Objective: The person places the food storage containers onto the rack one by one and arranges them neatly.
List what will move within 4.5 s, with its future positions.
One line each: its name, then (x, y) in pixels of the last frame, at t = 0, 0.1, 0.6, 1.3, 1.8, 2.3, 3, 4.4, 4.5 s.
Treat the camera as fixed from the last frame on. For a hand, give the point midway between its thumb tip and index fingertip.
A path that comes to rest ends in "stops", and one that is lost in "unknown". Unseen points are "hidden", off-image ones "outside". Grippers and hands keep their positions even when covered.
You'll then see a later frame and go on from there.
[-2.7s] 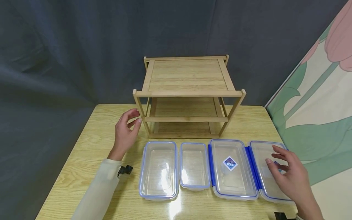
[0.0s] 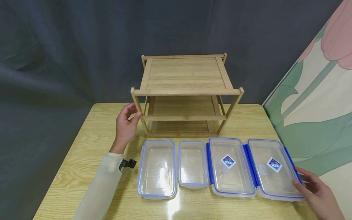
large clear food container with blue clips: (273, 168) (273, 168) (273, 168) (277, 168) (283, 164) (286, 159) (288, 147) (293, 112) (291, 109)
right hand: (297, 172) (298, 172) (297, 172) (302, 174) (311, 173) (313, 169) (320, 158) (328, 123) (328, 119)

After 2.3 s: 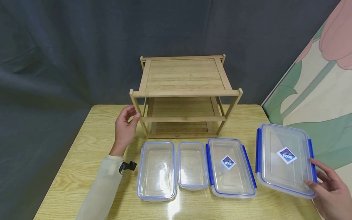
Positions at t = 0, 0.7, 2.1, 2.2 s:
large clear food container with blue clips: (285, 159) (288, 148) (292, 113) (290, 109)
right hand: (313, 169) (320, 158) (328, 124) (327, 120)

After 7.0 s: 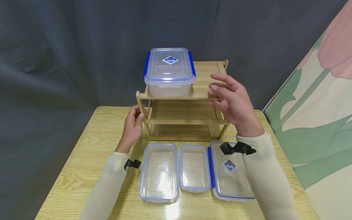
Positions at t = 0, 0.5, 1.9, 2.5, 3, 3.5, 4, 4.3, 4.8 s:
right hand: (215, 81) (229, 96) (247, 132) (249, 144) (253, 153) (249, 156) stops

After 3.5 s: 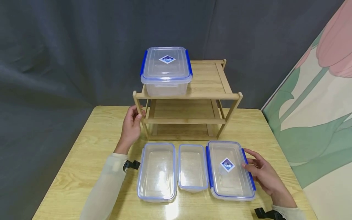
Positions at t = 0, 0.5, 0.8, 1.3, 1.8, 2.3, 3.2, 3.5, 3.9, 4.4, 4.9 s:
large clear food container with blue clips: (229, 169) (229, 169) (229, 169) (230, 171) (230, 171) (230, 171) (233, 168) (236, 167) (238, 164) (240, 161) (244, 158)
right hand: (247, 156) (247, 157) (247, 157) (247, 158) (248, 159) (248, 159) (251, 157) (254, 155) (258, 153) (261, 149) (266, 145)

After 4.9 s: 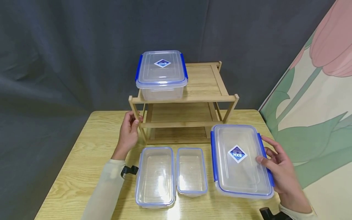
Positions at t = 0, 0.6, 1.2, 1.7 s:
large clear food container with blue clips: (242, 160) (253, 153) (260, 137) (253, 119)
right hand: (264, 146) (279, 139) (290, 123) (283, 104)

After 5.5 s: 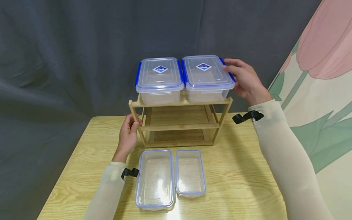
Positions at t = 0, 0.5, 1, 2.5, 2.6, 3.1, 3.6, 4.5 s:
right hand: (226, 63) (229, 69) (237, 77) (222, 131) (220, 134) (215, 147) (209, 160) (208, 172)

